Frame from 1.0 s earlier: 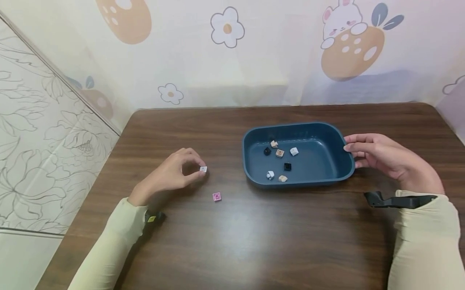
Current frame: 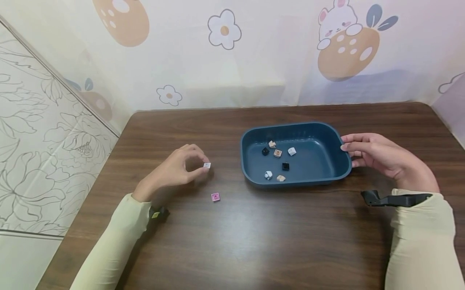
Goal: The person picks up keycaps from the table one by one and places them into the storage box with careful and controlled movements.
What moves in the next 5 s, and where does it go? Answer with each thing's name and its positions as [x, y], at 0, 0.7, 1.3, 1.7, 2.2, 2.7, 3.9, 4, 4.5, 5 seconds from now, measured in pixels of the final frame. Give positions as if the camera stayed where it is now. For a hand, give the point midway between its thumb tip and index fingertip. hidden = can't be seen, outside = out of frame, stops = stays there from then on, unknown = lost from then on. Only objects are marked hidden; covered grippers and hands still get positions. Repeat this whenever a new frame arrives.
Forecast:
white keycap: [207, 165] [211, 164] [216, 162] [218, 162] [220, 162] [221, 161] [230, 158] [231, 158] [236, 156] [234, 152]
left hand: [215, 169] [219, 167] [224, 166] [226, 166] [228, 165] [230, 164] [238, 162] [239, 161] [244, 159] [243, 156]

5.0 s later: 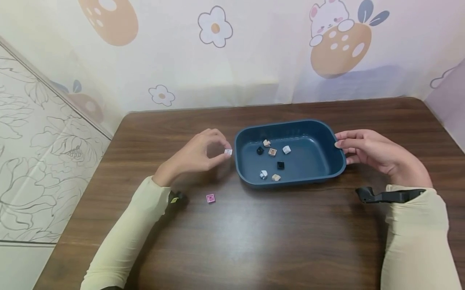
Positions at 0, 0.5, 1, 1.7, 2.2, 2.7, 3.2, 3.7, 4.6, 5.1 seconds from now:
white keycap: [228, 151] [237, 150] [245, 149] [255, 149] [260, 149] [265, 150] [266, 153] stops
left hand: [237, 155] [246, 154] [254, 151] [264, 152] [270, 152] [274, 152] [275, 153] [272, 151] [238, 153] [227, 167]

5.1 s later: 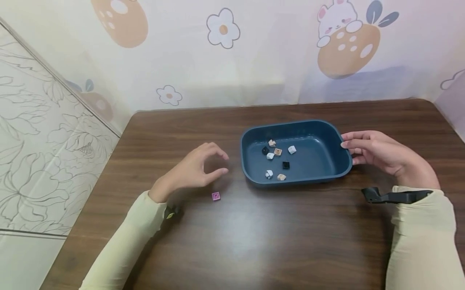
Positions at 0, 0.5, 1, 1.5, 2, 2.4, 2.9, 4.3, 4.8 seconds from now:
pink keycap: [216, 196] [216, 196] [216, 196] [216, 195] [213, 192] [213, 192] [211, 188] [221, 173] [223, 168]
left hand: [233, 166] [231, 176] [228, 188] [226, 194] [224, 196] [223, 194] [221, 192] [231, 178] [233, 172]

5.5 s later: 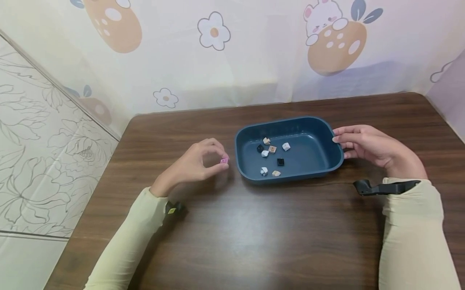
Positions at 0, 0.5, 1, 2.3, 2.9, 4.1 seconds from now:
pink keycap: [225, 161] [230, 158] [235, 156] [252, 148] [257, 146] [266, 162]
left hand: [234, 165] [241, 162] [245, 160] [263, 152] [268, 149] unknown

